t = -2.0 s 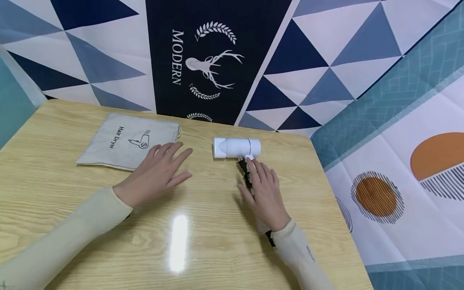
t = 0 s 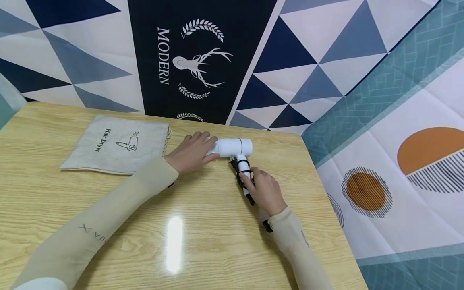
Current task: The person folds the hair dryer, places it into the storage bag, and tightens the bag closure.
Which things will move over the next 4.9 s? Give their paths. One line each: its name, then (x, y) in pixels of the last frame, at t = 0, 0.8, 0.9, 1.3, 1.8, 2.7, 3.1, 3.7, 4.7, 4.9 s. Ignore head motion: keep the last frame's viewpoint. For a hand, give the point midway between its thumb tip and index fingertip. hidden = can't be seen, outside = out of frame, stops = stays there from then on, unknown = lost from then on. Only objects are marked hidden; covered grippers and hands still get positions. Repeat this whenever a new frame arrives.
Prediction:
white folding hair dryer with black cord: (234, 153) (235, 153) (234, 153) (235, 151) (238, 141) (233, 136) (232, 136) (224, 136) stops
left hand: (225, 147) (235, 147) (233, 147) (234, 146) (235, 134) (227, 128) (225, 128) (214, 126) (220, 129) (221, 128)
right hand: (253, 174) (250, 178) (250, 178) (251, 176) (254, 163) (249, 155) (247, 154) (241, 157) stops

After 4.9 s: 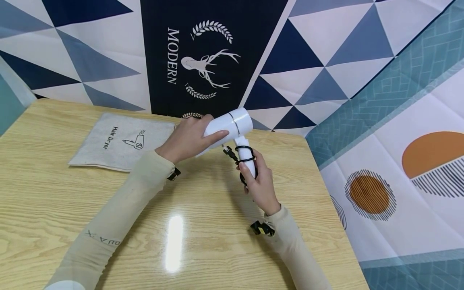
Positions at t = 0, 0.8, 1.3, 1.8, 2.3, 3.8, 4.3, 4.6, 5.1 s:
white folding hair dryer with black cord: (233, 137) (238, 135) (243, 137) (251, 141) (252, 141) (242, 146) (229, 150) (226, 153) (230, 150)
left hand: (228, 129) (233, 130) (239, 132) (246, 136) (247, 137) (238, 144) (227, 147) (225, 151) (216, 147)
right hand: (250, 156) (257, 154) (263, 151) (266, 151) (269, 150) (266, 151) (253, 153) (251, 155) (256, 152)

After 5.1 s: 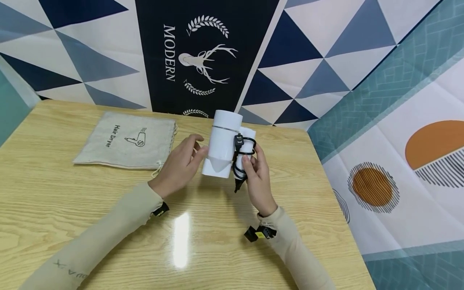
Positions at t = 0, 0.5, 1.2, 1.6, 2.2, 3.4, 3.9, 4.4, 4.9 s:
white folding hair dryer with black cord: (228, 146) (230, 146) (228, 149) (223, 153) (209, 164) (188, 183) (186, 184) (184, 187) (185, 182)
grey cloth drawstring bag: (129, 141) (129, 141) (129, 141) (130, 141) (132, 142) (155, 153) (159, 150) (159, 142) (149, 147)
left hand: (214, 143) (190, 132) (176, 149) (173, 152) (165, 147) (188, 160) (194, 174) (190, 180) (187, 179)
right hand: (254, 147) (256, 146) (253, 148) (248, 150) (234, 158) (208, 170) (201, 170) (194, 166) (191, 159)

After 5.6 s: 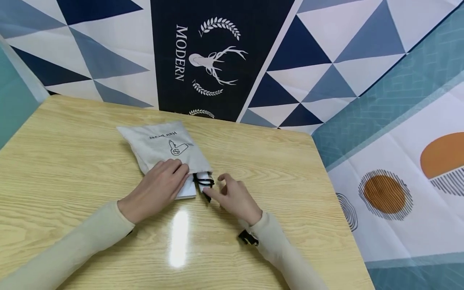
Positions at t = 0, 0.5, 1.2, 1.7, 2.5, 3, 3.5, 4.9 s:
white folding hair dryer with black cord: (194, 182) (193, 182) hidden hidden hidden hidden hidden (149, 196)
grey cloth drawstring bag: (165, 151) (161, 150) (157, 158) (151, 171) (147, 175) (150, 181) (150, 184) (139, 173)
left hand: (194, 177) (193, 179) (195, 183) (195, 177) (183, 206) (165, 226) (150, 231) (101, 187)
right hand: (217, 185) (207, 187) (201, 183) (192, 185) (201, 199) (220, 183) (211, 191) (211, 197)

